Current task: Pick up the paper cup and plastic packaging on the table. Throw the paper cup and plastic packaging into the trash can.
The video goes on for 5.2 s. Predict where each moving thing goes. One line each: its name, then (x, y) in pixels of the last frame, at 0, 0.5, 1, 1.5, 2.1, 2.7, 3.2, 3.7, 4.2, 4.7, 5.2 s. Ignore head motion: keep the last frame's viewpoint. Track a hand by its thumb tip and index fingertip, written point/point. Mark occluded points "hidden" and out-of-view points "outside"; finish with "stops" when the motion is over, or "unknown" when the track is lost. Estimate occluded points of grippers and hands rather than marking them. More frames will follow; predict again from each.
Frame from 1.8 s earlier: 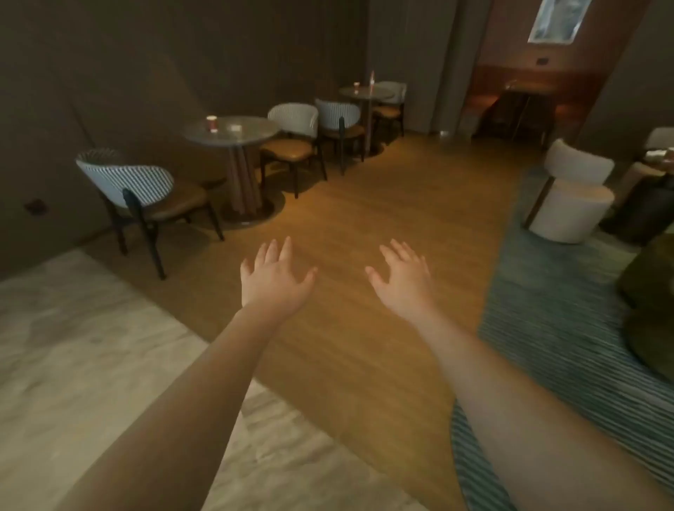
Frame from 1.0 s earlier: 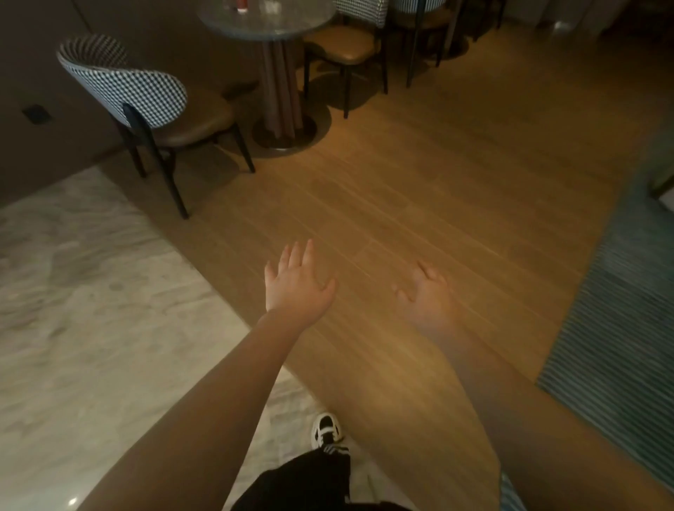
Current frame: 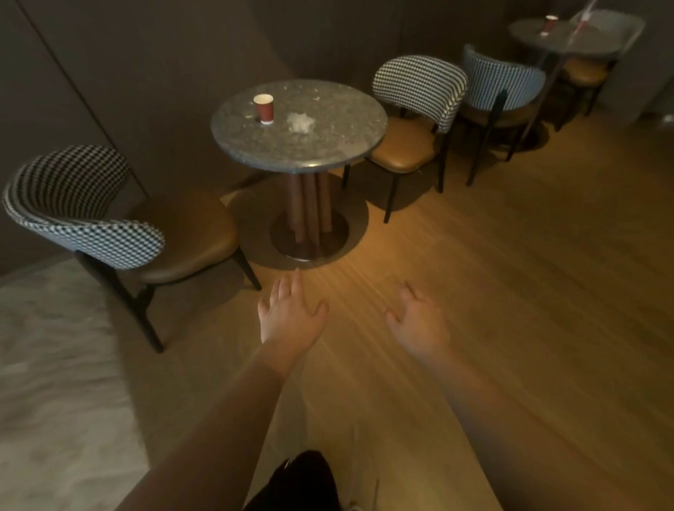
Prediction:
red paper cup: (264, 109) (264, 109) (264, 109) (264, 109) (267, 107) (349, 116) (425, 196) (473, 389) outside hidden hidden
crumpled clear plastic packaging: (301, 123) (301, 123) (301, 123) (292, 125) (299, 127) (368, 149) (415, 250) (408, 453) outside hidden hidden
left hand: (323, 295)/(296, 264) (296, 153)/(278, 138) (277, 119)/(260, 109) (272, 112)/(253, 105) (275, 108)/(262, 100) (346, 121)/(348, 108) (413, 201)/(431, 185) (444, 384)/(494, 380) outside unknown
right hand: (385, 306)/(397, 281) (334, 164)/(340, 153) (307, 126)/(309, 120) (290, 130)/(289, 116) (298, 124)/(300, 123) (361, 143)/(366, 145) (409, 239)/(418, 245) (398, 437)/(404, 453) outside unknown

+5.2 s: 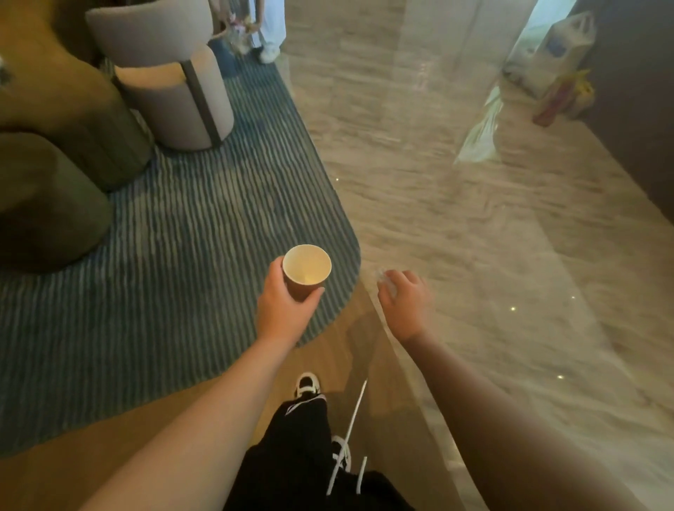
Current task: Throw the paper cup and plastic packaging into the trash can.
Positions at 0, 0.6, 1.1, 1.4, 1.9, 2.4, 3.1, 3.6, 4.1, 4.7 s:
red paper cup: (306, 270) (334, 115) (349, 55) (367, 14) outside outside outside outside outside outside
crumpled clear plastic packaging: (385, 282) (391, 122) (397, 60) (410, 20) outside outside outside outside outside outside
left hand: (323, 288)/(291, 258) (346, 118)/(324, 102) (362, 54)/(343, 43) (379, 11)/(361, 2) outside outside outside outside outside outside
right hand: (382, 282)/(383, 280) (390, 122)/(390, 123) (397, 60)/(397, 62) (410, 20)/(410, 23) outside outside outside outside outside outside

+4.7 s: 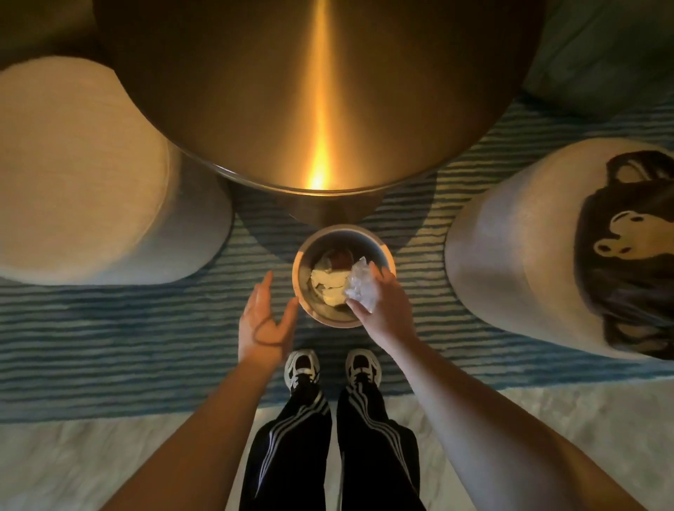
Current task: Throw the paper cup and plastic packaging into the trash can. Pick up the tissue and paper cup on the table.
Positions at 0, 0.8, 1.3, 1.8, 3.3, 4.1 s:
left hand: (295, 297)/(268, 270) (44, 480)/outside outside outside outside outside
right hand: (349, 299)/(370, 263) (259, 355)/(250, 284) outside outside outside outside

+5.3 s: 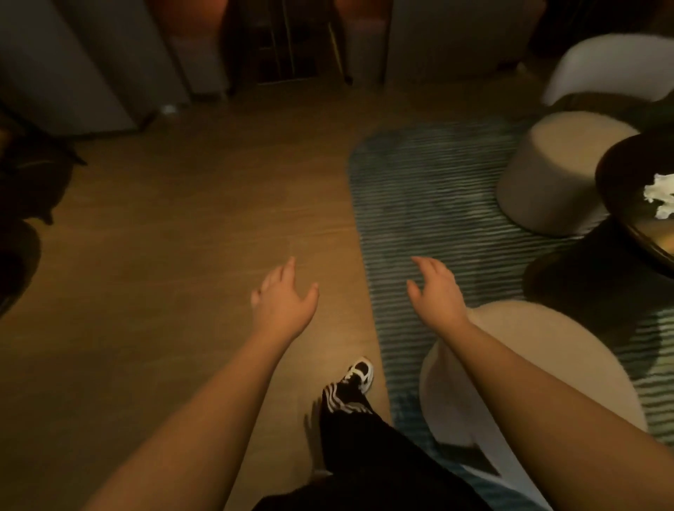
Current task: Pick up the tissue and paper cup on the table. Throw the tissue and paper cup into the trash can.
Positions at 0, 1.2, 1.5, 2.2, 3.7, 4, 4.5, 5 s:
red paper cup: outside outside outside outside outside outside outside (493, 231)
crumpled white tissues: (660, 195) (660, 195) (660, 195) (669, 189) outside outside (615, 192) (436, 213)
left hand: (314, 282)/(290, 255) (614, 105)/(624, 92) (639, 121)/(653, 112) outside outside outside (657, 181)/outside (482, 214)/(508, 238)
right hand: (410, 282)/(416, 258) (628, 153)/(651, 158) (640, 166)/(663, 173) (666, 193)/(666, 200) (670, 221)/outside outside (622, 192)/(630, 202) (435, 212)/(433, 222)

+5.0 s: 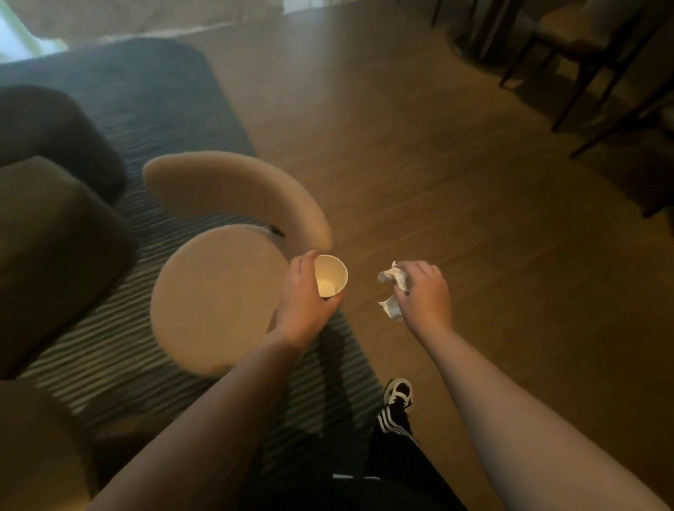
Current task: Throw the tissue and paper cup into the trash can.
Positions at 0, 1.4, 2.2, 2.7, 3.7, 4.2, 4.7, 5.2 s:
red paper cup: (329, 276) (246, 15) outside outside outside outside outside outside
crumpled white tissues: (393, 289) (286, 10) outside outside outside outside outside outside
left hand: (344, 291)/(318, 252) (258, 18)/(233, 5) outside outside outside outside outside outside
right hand: (395, 283)/(394, 265) (284, 4)/(282, 2) outside outside outside outside outside outside

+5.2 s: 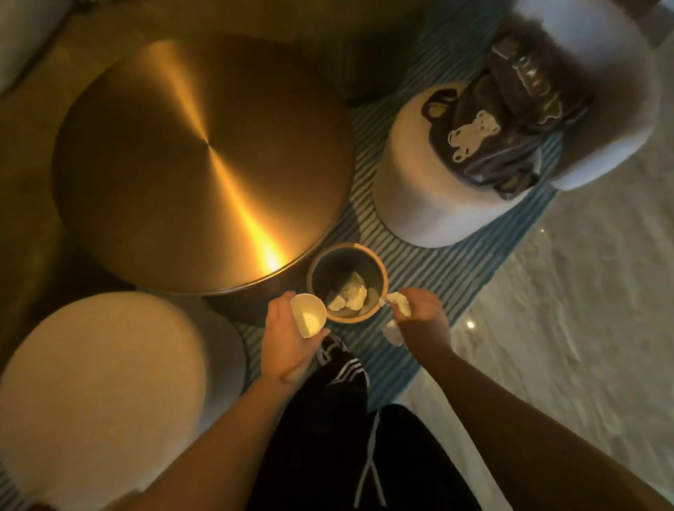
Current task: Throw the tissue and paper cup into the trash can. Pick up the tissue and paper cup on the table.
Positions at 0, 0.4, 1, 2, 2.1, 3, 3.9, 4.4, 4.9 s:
red paper cup: (309, 315) (342, 276) hidden hidden hidden hidden hidden hidden hidden
crumpled white tissues: (397, 313) (390, 266) (357, 256) hidden hidden hidden hidden hidden hidden
left hand: (329, 330)/(298, 292) (362, 286)/(331, 264) (334, 296)/(305, 293) outside outside outside outside unknown
right hand: (396, 306)/(395, 301) (389, 260)/(390, 254) (359, 268)/(355, 246) (279, 423)/(247, 406) (260, 479)/(229, 462) outside outside outside outside

